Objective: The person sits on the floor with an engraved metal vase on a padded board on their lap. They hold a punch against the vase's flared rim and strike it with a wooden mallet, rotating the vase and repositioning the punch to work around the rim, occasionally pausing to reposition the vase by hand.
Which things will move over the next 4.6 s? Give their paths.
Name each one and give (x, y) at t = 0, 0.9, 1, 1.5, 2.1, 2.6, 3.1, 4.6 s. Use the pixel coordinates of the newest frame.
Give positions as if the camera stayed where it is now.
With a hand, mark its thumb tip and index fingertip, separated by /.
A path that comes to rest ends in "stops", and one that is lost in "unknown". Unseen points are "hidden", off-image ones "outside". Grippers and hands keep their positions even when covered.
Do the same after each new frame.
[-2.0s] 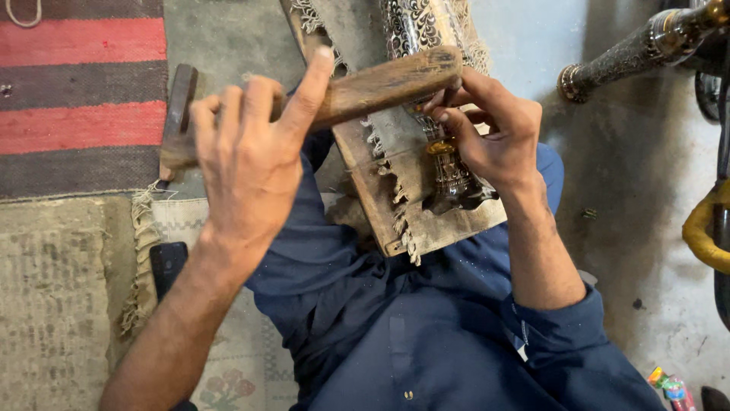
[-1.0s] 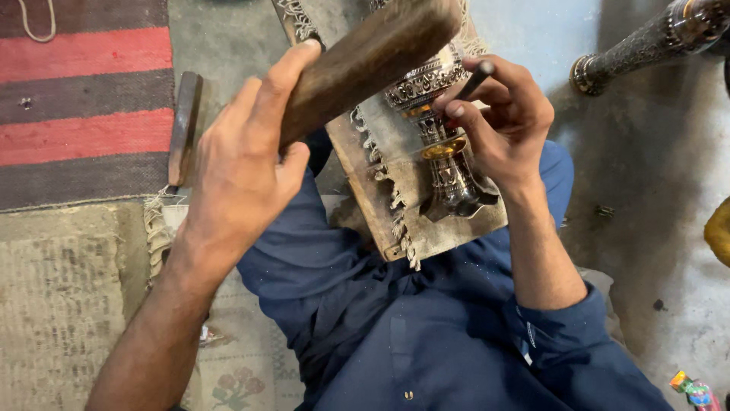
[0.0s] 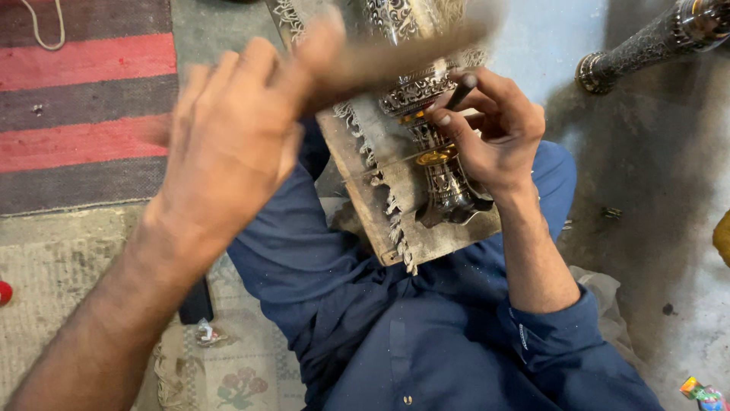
engraved black and gold metal vase: (407, 27) (407, 27) (407, 27) (407, 27) (407, 27) (403, 28) (349, 28) (372, 309)
wooden stick mallet: (325, 80) (310, 65) (328, 55) (351, 49) (313, 330) (387, 325) stops
small dark metal punch: (459, 95) (452, 96) (461, 92) (450, 95) (502, 143) (479, 181) (465, 214) (473, 137)
thin string loop: (388, 166) (388, 166) (388, 166) (388, 166) (395, 164) (401, 180) (408, 197) (411, 165)
left hand: (283, 114)/(328, 22) (254, 85)/(321, 20) (266, 86)/(322, 1) (277, 64)/(341, 6) (308, 366)/(308, 314) (381, 154)/(418, 126) (387, 130)/(399, 117) (428, 229)/(394, 229)
right hand: (444, 109)/(460, 72) (440, 112)/(456, 71) (444, 107)/(462, 72) (436, 113)/(455, 74) (497, 158)/(485, 145) (462, 183)/(457, 180) (448, 210)/(447, 203) (445, 150)/(442, 136)

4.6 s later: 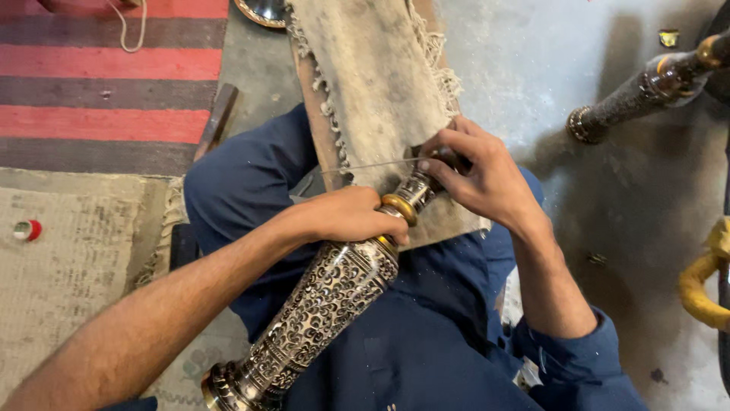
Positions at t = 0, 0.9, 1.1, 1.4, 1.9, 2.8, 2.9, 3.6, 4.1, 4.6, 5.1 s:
engraved black and gold metal vase: (328, 295) (361, 254) (398, 239) (416, 244) (422, 248) (421, 241) stops
wooden stick mallet: (315, 283) (315, 283) (315, 283) (315, 283) (315, 283) (330, 338) (334, 342) (264, 233) (324, 182) (320, 158) (297, 128)
small dark metal punch: (449, 158) (478, 138) (472, 122) hidden hidden (483, 118) (468, 104) (439, 96) (407, 109) stops
thin string loop: (376, 164) (414, 138) (413, 125) (377, 151) (402, 161) (383, 171) stops
left hand: (401, 237)/(375, 237) (384, 171)/(374, 177) (403, 151)/(393, 167) (418, 159)/(393, 164) (408, 116)/(410, 99) (330, 361)/(320, 315) (334, 370)/(325, 322) (313, 271)/(295, 237) (363, 214)/(347, 192) (340, 216)/(325, 175) (334, 180)/(314, 113)
right hand: (423, 166)/(421, 152) (458, 137)/(456, 134) (447, 112)/(439, 103) (423, 151)/(432, 144) (439, 179)/(451, 173) (492, 117)/(483, 103) (474, 99)/(463, 83) (435, 116)/(423, 73) (418, 128)/(400, 93) (420, 127)/(407, 91) (424, 125)/(411, 92)

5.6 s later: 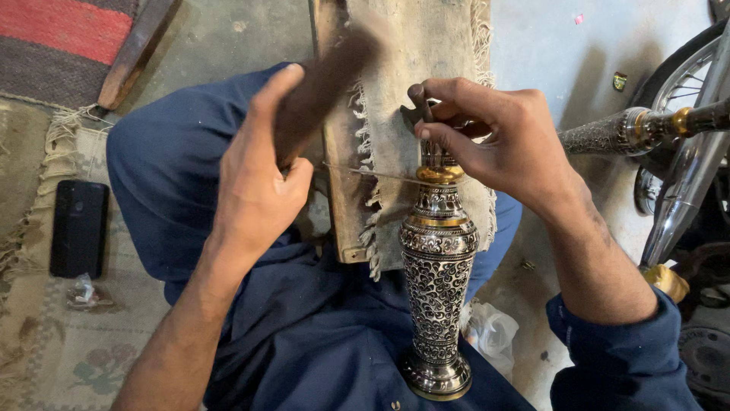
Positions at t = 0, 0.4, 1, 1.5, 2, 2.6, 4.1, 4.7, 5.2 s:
wooden stick mallet: (317, 103) (314, 100) (309, 98) (315, 110) (288, 126) (304, 102) (267, 66) (262, 85) (270, 127)
small dark metal punch: (422, 106) (419, 108) (418, 111) (415, 106) (447, 116) (406, 108) (387, 115) (390, 109) (418, 111)
left hand: (302, 156)/(298, 77) (286, 156)/(307, 84) (302, 155)/(280, 70) (309, 175)/(284, 96) (294, 190)/(271, 125) (279, 164)/(255, 85) (247, 130)/(223, 40) (253, 144)/(218, 58) (230, 183)/(222, 112)
right hand: (427, 132)/(421, 90) (426, 131)/(420, 90) (427, 134)/(420, 91) (421, 125)/(414, 84) (439, 130)/(437, 85) (405, 130)/(409, 87) (392, 139)/(388, 95) (390, 134)/(393, 88) (411, 129)/(411, 91)

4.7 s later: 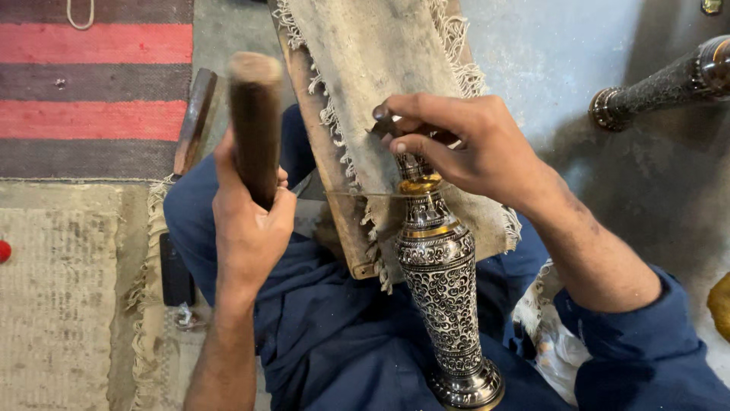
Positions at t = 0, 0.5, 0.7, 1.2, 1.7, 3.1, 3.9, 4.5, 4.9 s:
wooden stick mallet: (257, 137) (277, 168) (190, 228) (271, 177) (224, 97) (288, 105) (291, 121) (273, 164) (257, 274)
small dark metal punch: (389, 123) (413, 120) (411, 128) (381, 128) (370, 131) (396, 134) (401, 125) (440, 104) (538, 105)
left hand: (282, 180)/(238, 118) (271, 215)/(251, 159) (295, 239)/(240, 189) (260, 224)/(239, 159) (251, 172)/(201, 93) (254, 160)/(260, 78) (267, 177)/(251, 97) (263, 211)/(249, 142) (389, 161)/(347, 81)
right hand: (396, 146)/(387, 103) (412, 138)/(400, 103) (415, 149)/(403, 111) (387, 153)/(375, 108) (377, 155)/(370, 109) (402, 152)/(389, 115) (404, 144)/(398, 109) (440, 118)/(443, 79) (530, 112)/(543, 90)

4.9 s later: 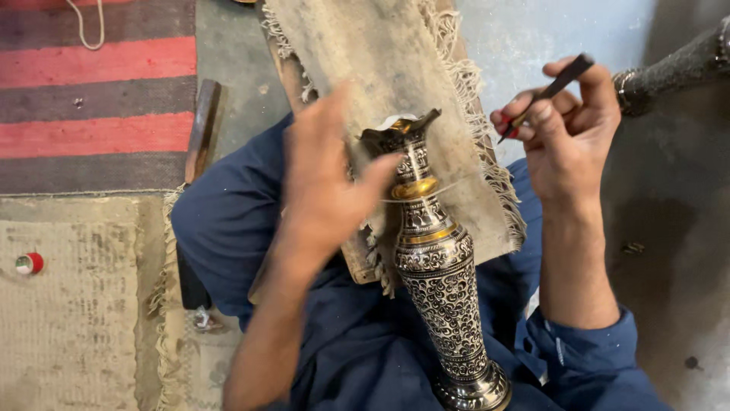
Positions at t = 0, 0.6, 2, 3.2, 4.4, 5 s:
wooden stick mallet: (262, 280) (262, 280) (308, 161) (308, 147) (309, 148) (310, 162)
small dark metal punch: (545, 96) (555, 112) (404, 114) (407, 120) (414, 115) (386, 126)
left hand: (390, 162)/(341, 85) (454, 113)/(433, 93) (337, 200)/(317, 154) (316, 177)/(298, 119) (320, 183)/(306, 117) (321, 197)/(302, 137)
right hand: (537, 103)/(550, 79) (541, 126)/(572, 74) (415, 138)/(400, 96) (422, 141)/(402, 100) (425, 136)/(405, 100) (410, 149)/(385, 118)

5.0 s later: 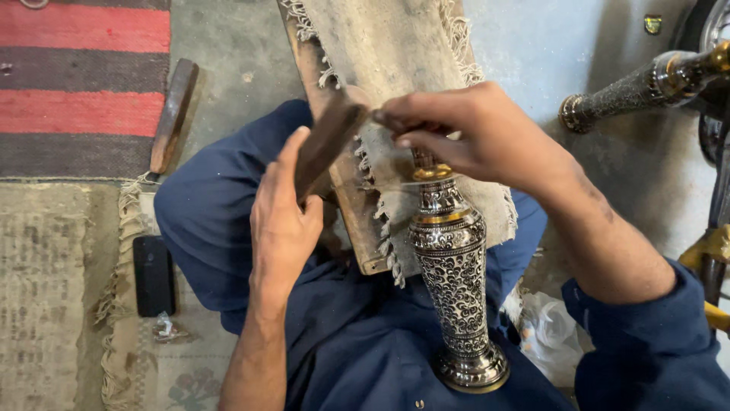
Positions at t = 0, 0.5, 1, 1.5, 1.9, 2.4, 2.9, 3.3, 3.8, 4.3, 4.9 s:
wooden stick mallet: (319, 151) (268, 169) (320, 130) (308, 126) (288, 119) (310, 128) (273, 123) (302, 156) (331, 278) stops
small dark metal punch: (388, 121) (408, 120) (389, 118) (387, 121) (387, 125) (388, 125) (398, 117) (383, 123) (512, 88) (527, 100) (415, 118)
left hand: (307, 193)/(296, 128) (320, 223)/(283, 162) (271, 184)/(272, 109) (264, 169)/(254, 95) (256, 164)/(241, 93) (254, 166)/(261, 88) (282, 178)/(249, 103) (265, 196)/(261, 135) (374, 183)/(343, 118) (437, 117)/(417, 99) (324, 174)/(321, 158)
right hand: (410, 145)/(388, 114) (414, 141)/(404, 105) (397, 142)/(388, 101) (398, 145)/(384, 106) (399, 144)/(385, 107) (397, 146)/(379, 111) (405, 137)/(393, 100) (404, 143)/(386, 112) (504, 95)/(511, 72) (512, 112)/(523, 90) (425, 139)/(414, 100)

